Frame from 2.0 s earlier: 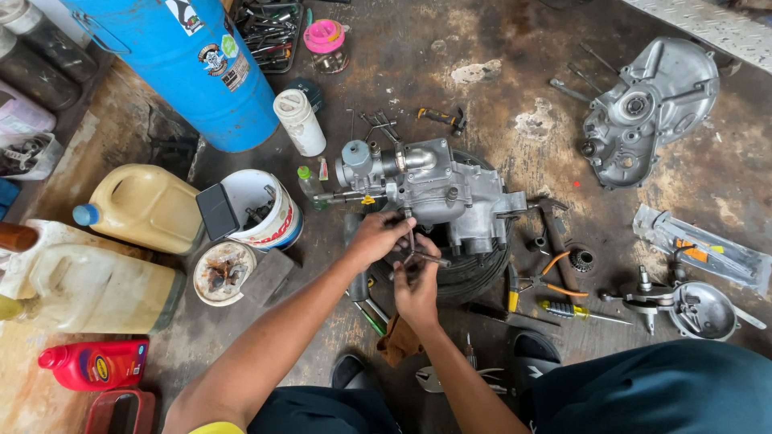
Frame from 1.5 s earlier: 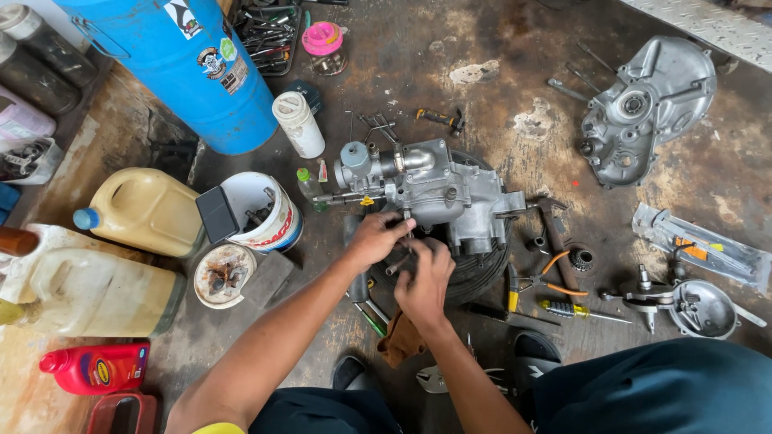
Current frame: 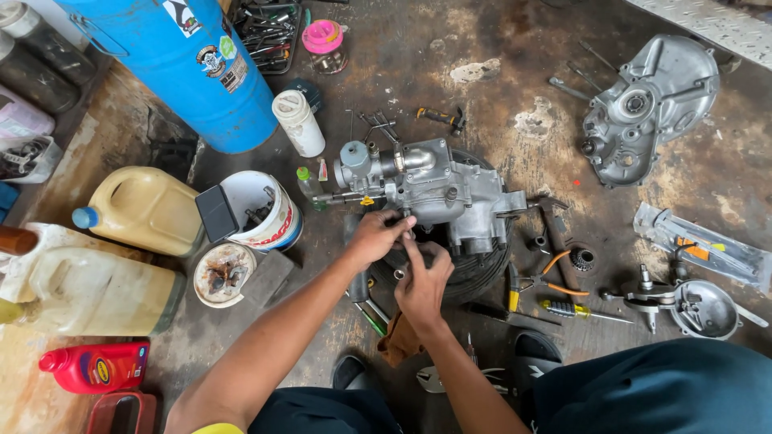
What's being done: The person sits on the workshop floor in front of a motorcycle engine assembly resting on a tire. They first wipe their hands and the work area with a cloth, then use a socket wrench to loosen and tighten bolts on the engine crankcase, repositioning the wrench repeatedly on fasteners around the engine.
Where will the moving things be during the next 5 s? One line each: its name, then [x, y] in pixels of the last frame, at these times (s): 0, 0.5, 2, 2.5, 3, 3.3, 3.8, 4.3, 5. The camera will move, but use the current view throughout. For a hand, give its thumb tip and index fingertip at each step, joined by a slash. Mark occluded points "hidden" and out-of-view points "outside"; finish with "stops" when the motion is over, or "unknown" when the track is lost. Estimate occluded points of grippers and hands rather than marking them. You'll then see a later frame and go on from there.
right hand: [407, 270]/[404, 236] [416, 263]/[387, 258] [417, 259]/[390, 257] [388, 265]/[417, 239] [403, 275]/[407, 261] [417, 266]/[386, 281] [394, 264]/[412, 245] [407, 270]/[405, 245] [410, 259]/[398, 273]

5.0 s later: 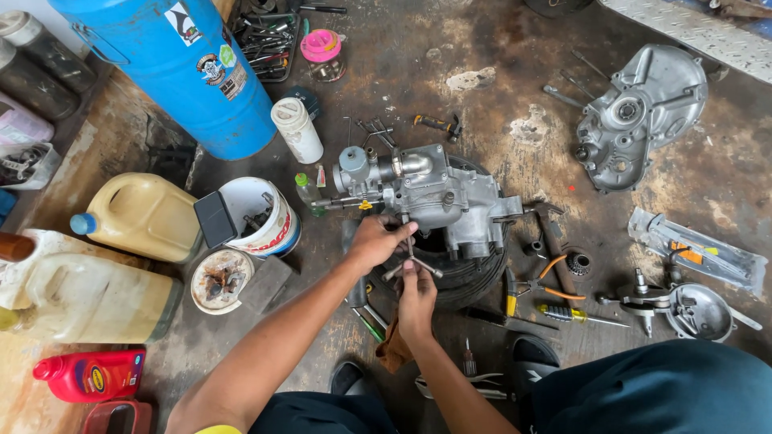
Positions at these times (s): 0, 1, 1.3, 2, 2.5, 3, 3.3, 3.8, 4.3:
right hand: [411, 263]/[398, 277] [419, 266]/[397, 272] [398, 268]/[405, 261] [403, 276]/[405, 261] [409, 266]/[403, 269] [408, 266]/[412, 243] [403, 286]/[409, 258] [408, 263]/[401, 271] [412, 267]/[410, 260]

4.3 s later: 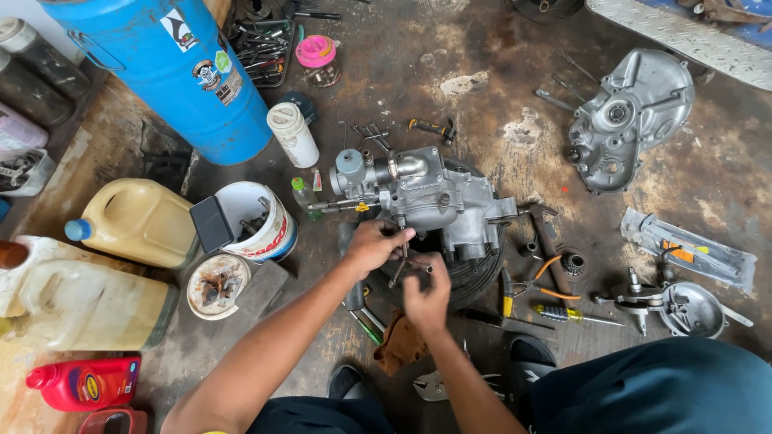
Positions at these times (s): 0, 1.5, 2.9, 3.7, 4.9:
left hand: [407, 232]/[398, 237] [411, 211]/[402, 222] [412, 215]/[401, 224] [409, 218]/[403, 225] [401, 214]/[398, 216]
right hand: [410, 270]/[408, 263] [403, 238]/[407, 246] [400, 230]/[402, 235] [407, 235]/[409, 239] [402, 237]/[408, 244]

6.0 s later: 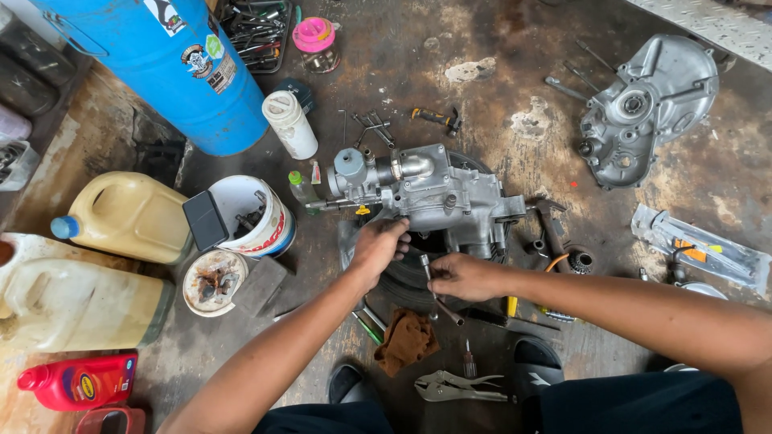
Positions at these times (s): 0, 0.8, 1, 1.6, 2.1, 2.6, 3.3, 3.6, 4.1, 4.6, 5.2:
Y-shaped three-way socket wrench: [435, 299] [436, 297] [437, 298] [438, 297] [436, 297] [447, 260] [421, 272] [422, 283] [410, 285] [389, 287] [326, 309]
small dark metal bolt: hidden hidden hidden hidden hidden [409, 242] [389, 270] [385, 276] [378, 287] hidden hidden
left hand: [407, 221]/[406, 231] [409, 224]/[403, 230] [406, 223]/[410, 231] [406, 222]/[406, 230] [406, 227]/[402, 229] [407, 249]/[399, 240] [397, 283]/[385, 261] [393, 290]/[389, 275] [367, 280]/[379, 273] [362, 301]/[362, 286] [247, 303]/[247, 294]
right hand: [438, 289]/[434, 289] [438, 286]/[437, 287] [439, 287]/[437, 290] [440, 282]/[437, 286] [439, 279]/[436, 285] [447, 250]/[435, 254] [404, 274]/[401, 266] [404, 282]/[404, 274] [391, 283]/[397, 280] [370, 287]/[388, 281] [313, 317]/[314, 316]

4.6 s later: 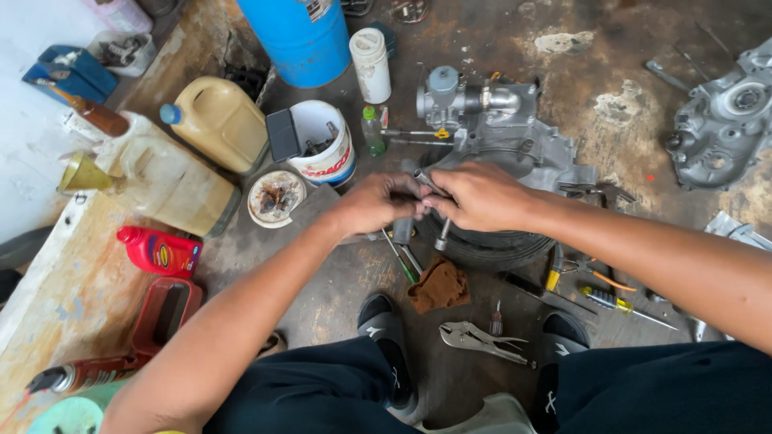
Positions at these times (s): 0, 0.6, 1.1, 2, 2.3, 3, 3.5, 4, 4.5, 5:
Y-shaped three-way socket wrench: [451, 207] [387, 222] [401, 236] [393, 235] [475, 250] [493, 234] [499, 225] stops
left hand: [425, 213]/[427, 202] [313, 213]/[314, 207] [319, 217]/[316, 215] [373, 248]/[377, 236] [441, 226]/[440, 223] [486, 198]/[483, 203] [497, 197]/[492, 196] [492, 192]/[490, 191] stops
right hand: [434, 204]/[452, 202] [374, 226]/[375, 227] [396, 230]/[385, 222] [384, 221]/[376, 218] [477, 227]/[461, 231] [490, 229]/[493, 218] [499, 209]/[504, 209] [500, 209]/[500, 206] [495, 209]/[493, 201] [489, 208]/[488, 201]

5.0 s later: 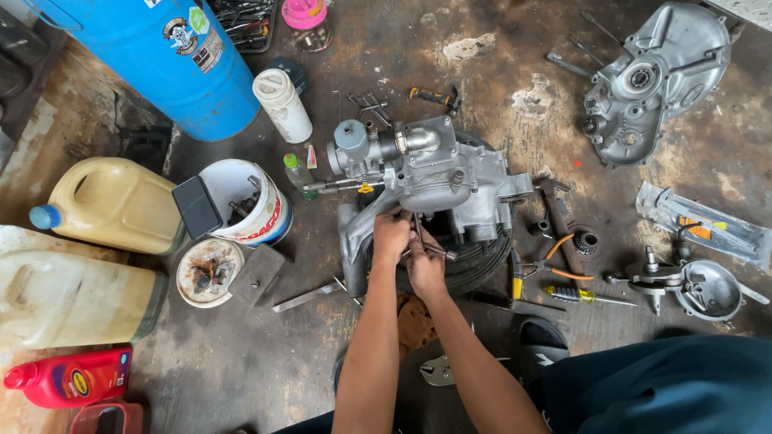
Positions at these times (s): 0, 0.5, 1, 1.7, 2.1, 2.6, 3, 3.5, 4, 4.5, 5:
right hand: [411, 233]/[409, 224] [410, 235]/[416, 219] [417, 267]/[432, 252] [416, 248]/[411, 256] [472, 232]/[485, 197] [468, 233]/[462, 216] [459, 249]/[444, 241] [425, 248]/[403, 258] [413, 253]/[430, 244] [419, 270]/[414, 270] [420, 251]/[411, 245]

